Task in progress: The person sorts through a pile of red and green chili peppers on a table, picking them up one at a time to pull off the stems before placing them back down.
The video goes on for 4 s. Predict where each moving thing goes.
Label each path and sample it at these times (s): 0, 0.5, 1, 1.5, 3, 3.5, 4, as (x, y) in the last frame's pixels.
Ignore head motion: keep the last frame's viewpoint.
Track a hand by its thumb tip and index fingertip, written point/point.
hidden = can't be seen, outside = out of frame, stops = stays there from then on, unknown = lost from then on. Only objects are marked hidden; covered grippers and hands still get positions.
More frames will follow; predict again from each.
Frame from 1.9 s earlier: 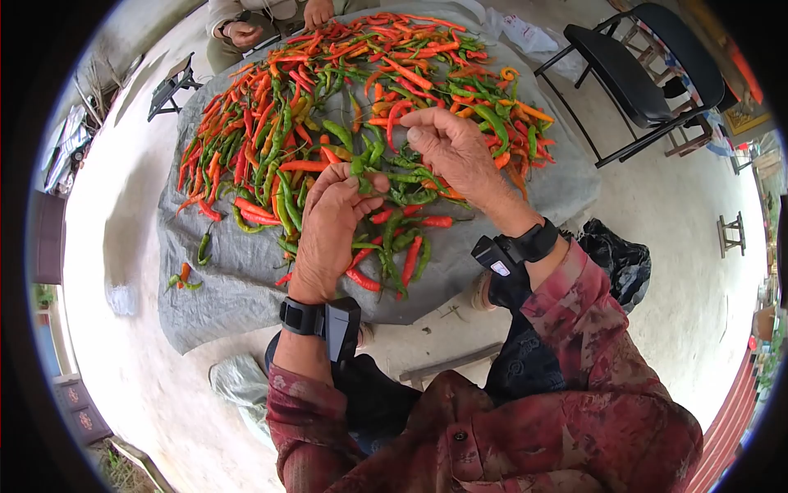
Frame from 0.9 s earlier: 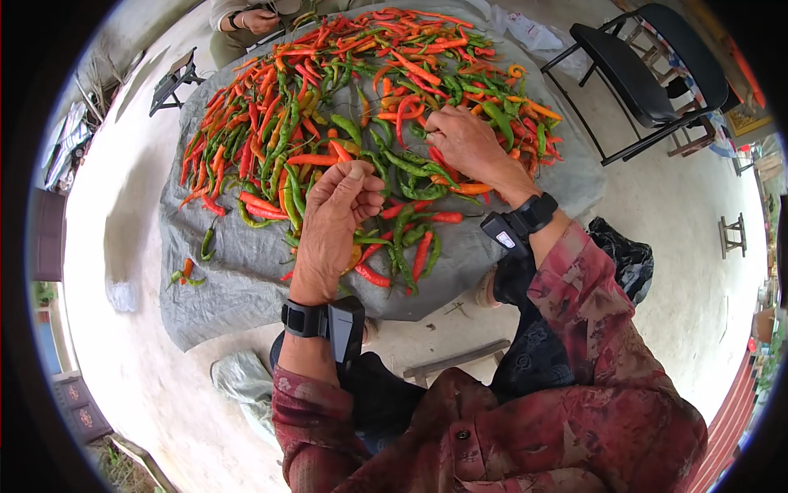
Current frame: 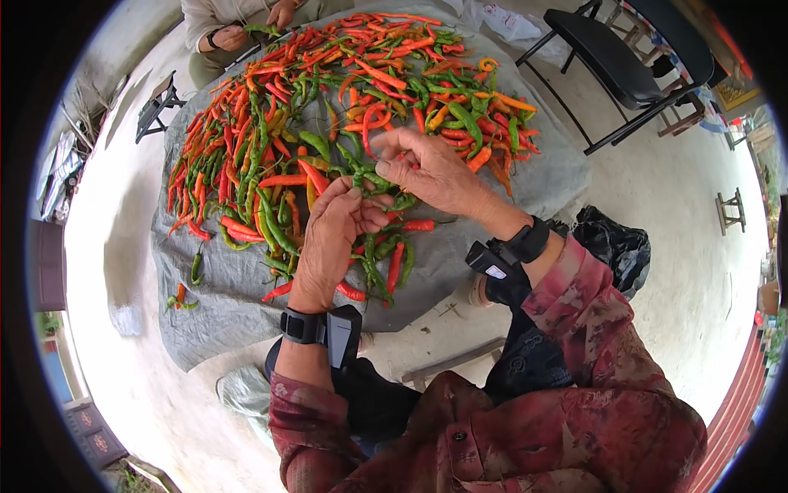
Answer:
yellow-green chili: hidden hidden (396, 133) (386, 199) hidden hidden hidden
red chili: hidden (403, 162) (403, 162) (403, 162) (393, 119) hidden hidden
curved red chili: (369, 115) (369, 115) (369, 115) (369, 115) (369, 115) (369, 115) (331, 150)
left hand: (352, 183)/(370, 183) (331, 189)/(346, 184) (342, 194)/(355, 189) (353, 180)/(361, 187) (311, 174)/(325, 175) (311, 186)/(325, 187) (290, 175)/(316, 165)
right hand: (386, 156)/(391, 149) (408, 120)/(413, 117) (413, 154)/(398, 129) (399, 205)/(406, 192) (419, 128)/(421, 138) (350, 155)/(352, 137) (361, 158)/(348, 149)

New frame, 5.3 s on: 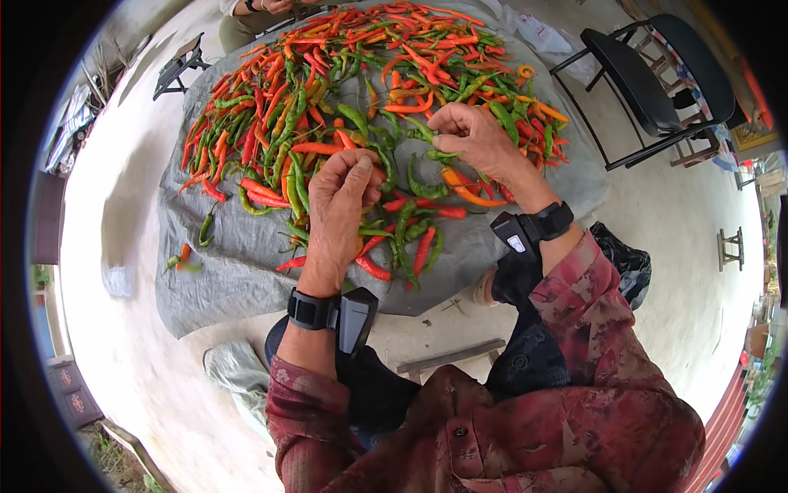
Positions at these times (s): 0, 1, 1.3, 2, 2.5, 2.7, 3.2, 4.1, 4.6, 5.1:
long curved green chili: hidden (417, 169) (417, 169) (409, 144) (415, 125) (402, 140) hidden hidden hidden hidden
plump green chili: hidden hidden hidden hidden hidden hidden hidden (391, 162) (451, 167) hidden
tapered green chili: hidden hidden hidden hidden hidden hidden hidden hidden (432, 184) (394, 145)
left hand: (365, 159)/(375, 159) (391, 144)/(392, 137) (386, 146)/(396, 145) (374, 152)/(383, 149) (399, 152)/(413, 160) (397, 155)/(397, 149) (377, 163)/(379, 150) (374, 158)/(382, 156) (399, 146)/(412, 158) (394, 151)/(399, 154)
right hand: (434, 143)/(431, 131) (428, 148)/(422, 130) (427, 134)/(422, 126) (430, 136)/(434, 127) (434, 131)/(435, 118) (426, 146)/(429, 133) (427, 115)/(437, 89) (399, 165)/(398, 149) (428, 122)/(413, 131) (406, 151)/(397, 151)

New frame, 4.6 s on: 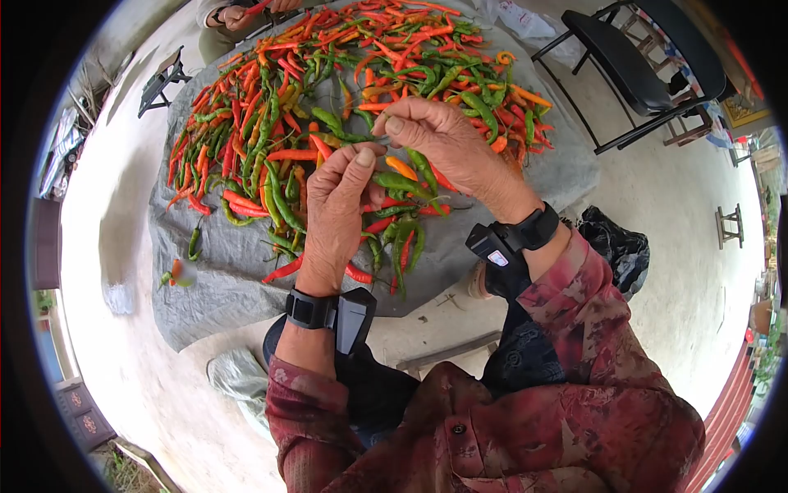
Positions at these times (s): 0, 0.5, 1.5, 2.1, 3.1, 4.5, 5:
tapered green chili: (400, 184) (356, 147) (399, 88) (399, 88) (399, 88) hidden hidden
long orange chili: (401, 168) (404, 174) (407, 182) (398, 184) (419, 74) stops
thick orange-red chili: hidden hidden hidden hidden hidden (416, 157) (399, 136)
left hand: (362, 148)/(378, 159) (358, 153)/(365, 155) (326, 154)/(336, 154) (359, 156)/(367, 154) (350, 153)/(356, 156) (371, 163)/(379, 164) (386, 167)/(393, 171)
right hand: (390, 120)/(378, 130) (370, 153)/(365, 152) (393, 164)/(398, 157) (388, 174)/(383, 157) (414, 176)/(398, 172) (428, 172)/(419, 147) (400, 131)/(395, 131)

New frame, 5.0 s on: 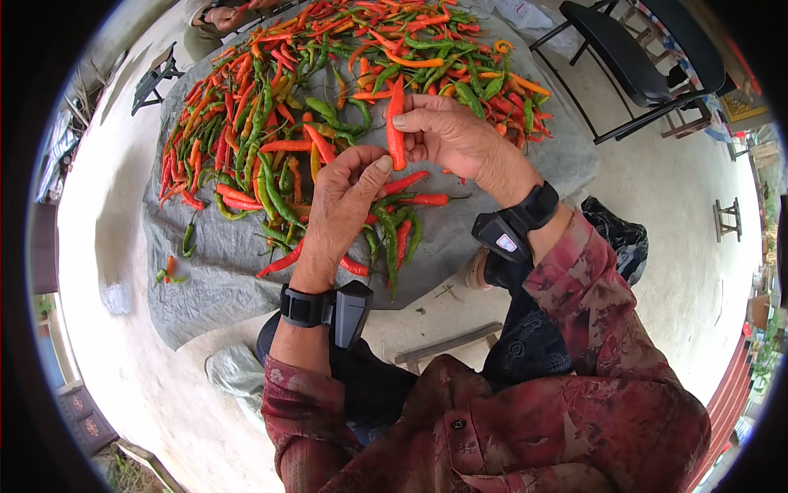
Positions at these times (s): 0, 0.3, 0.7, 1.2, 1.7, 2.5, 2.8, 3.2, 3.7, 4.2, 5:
thick orange-red chili: (395, 123) (422, 52) (418, 82) stops
slender green chili: hidden (444, 128) (432, 125) (427, 123) (406, 145) hidden hidden hidden hidden hidden hidden
wrinkled red chili: hidden (456, 160) (456, 160) (456, 160) (456, 160) (456, 160) (402, 191) (444, 61) hidden hidden hidden
tapered red chili: (404, 182) (404, 182) (404, 182) (404, 182) (404, 182) (404, 182) (404, 182) (404, 182) (386, 177) (396, 144) (483, 70)
left hand: (382, 155)/(389, 160) (375, 160)/(383, 161) (364, 156)/(370, 150) (374, 157)/(380, 152) (383, 151)/(386, 148) (370, 154)/(376, 158) (354, 143)/(362, 144) (359, 142)/(364, 136) (332, 141)/(349, 136) (369, 147)/(373, 148) (351, 139)/(367, 149)
right hand: (397, 119)/(391, 118) (446, 53)/(435, 55) (445, 131)/(445, 112) (436, 144)/(427, 118) (397, 171)/(394, 159) (459, 52)/(446, 60) (384, 147)/(405, 162) (467, 55)/(452, 61) (404, 171)/(401, 161) (416, 139)/(410, 149) (384, 159)/(370, 119)

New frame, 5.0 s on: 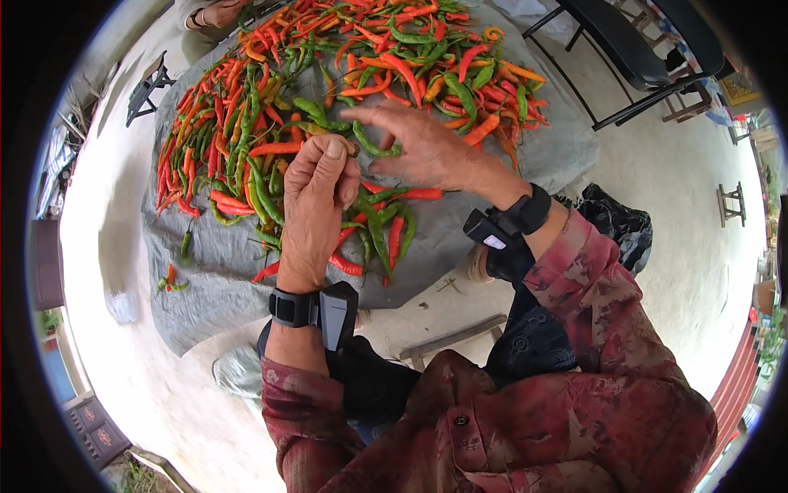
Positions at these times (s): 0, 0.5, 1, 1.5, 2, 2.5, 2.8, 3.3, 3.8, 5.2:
short red chili: hidden (358, 141) (450, 26) hidden hidden hidden hidden hidden hidden hidden
bent green chili: (368, 143) (368, 143) (368, 143) (366, 116) hidden hidden hidden hidden hidden hidden
long pointed green chili: (374, 229) (374, 229) (374, 229) (374, 229) (334, 218) (300, 210) (325, 194) hidden hidden hidden
wrinkled dark green chili: hidden hidden hidden hidden hidden hidden hidden (370, 194) (368, 169) hidden
straight red chili: (421, 194) (421, 194) (421, 194) (421, 194) (421, 194) (421, 194) (421, 194) (421, 194) (421, 194) (419, 122)
left hand: (332, 139)/(350, 148) (275, 142)/(292, 139) (303, 138)/(315, 134) (334, 140)/(344, 146) (352, 147)/(361, 148) (234, 148)/(250, 132) (216, 158)/(232, 144) (285, 135)/(295, 131) (333, 139)/(339, 135) (354, 151)/(363, 156)
right hand: (371, 156)/(354, 116) (374, 156)/(377, 134) (394, 132)/(394, 114) (379, 112)/(377, 119) (453, 42)/(430, 44) (321, 210)/(317, 206) (334, 195)/(347, 204) (398, 142)/(396, 136) (394, 165)/(398, 161) (418, 133)/(424, 139)

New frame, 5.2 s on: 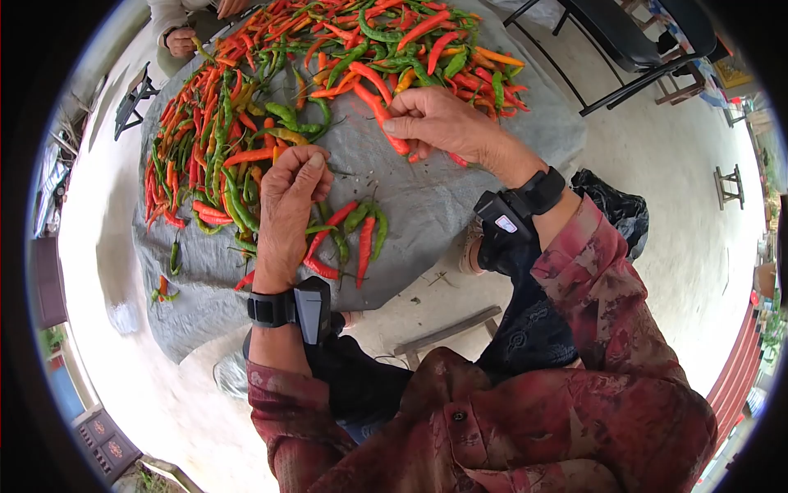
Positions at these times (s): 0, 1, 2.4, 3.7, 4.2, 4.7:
slim red chili: (364, 246) (364, 246) (371, 153) (361, 191) (367, 118) hidden
hooked green chili: hidden hidden (403, 173) (403, 173) (403, 173) (409, 193)
left hand: (317, 155)/(327, 158) (275, 153)/(293, 151) (335, 158)/(344, 159) (328, 163)/(337, 177) (342, 168)/(350, 174) (349, 173)/(354, 175)
right hand: (382, 129)/(391, 135) (367, 220)/(336, 186) (375, 144)/(376, 125) (376, 198)/(377, 179) (365, 122)/(369, 134) (403, 168)/(400, 161)

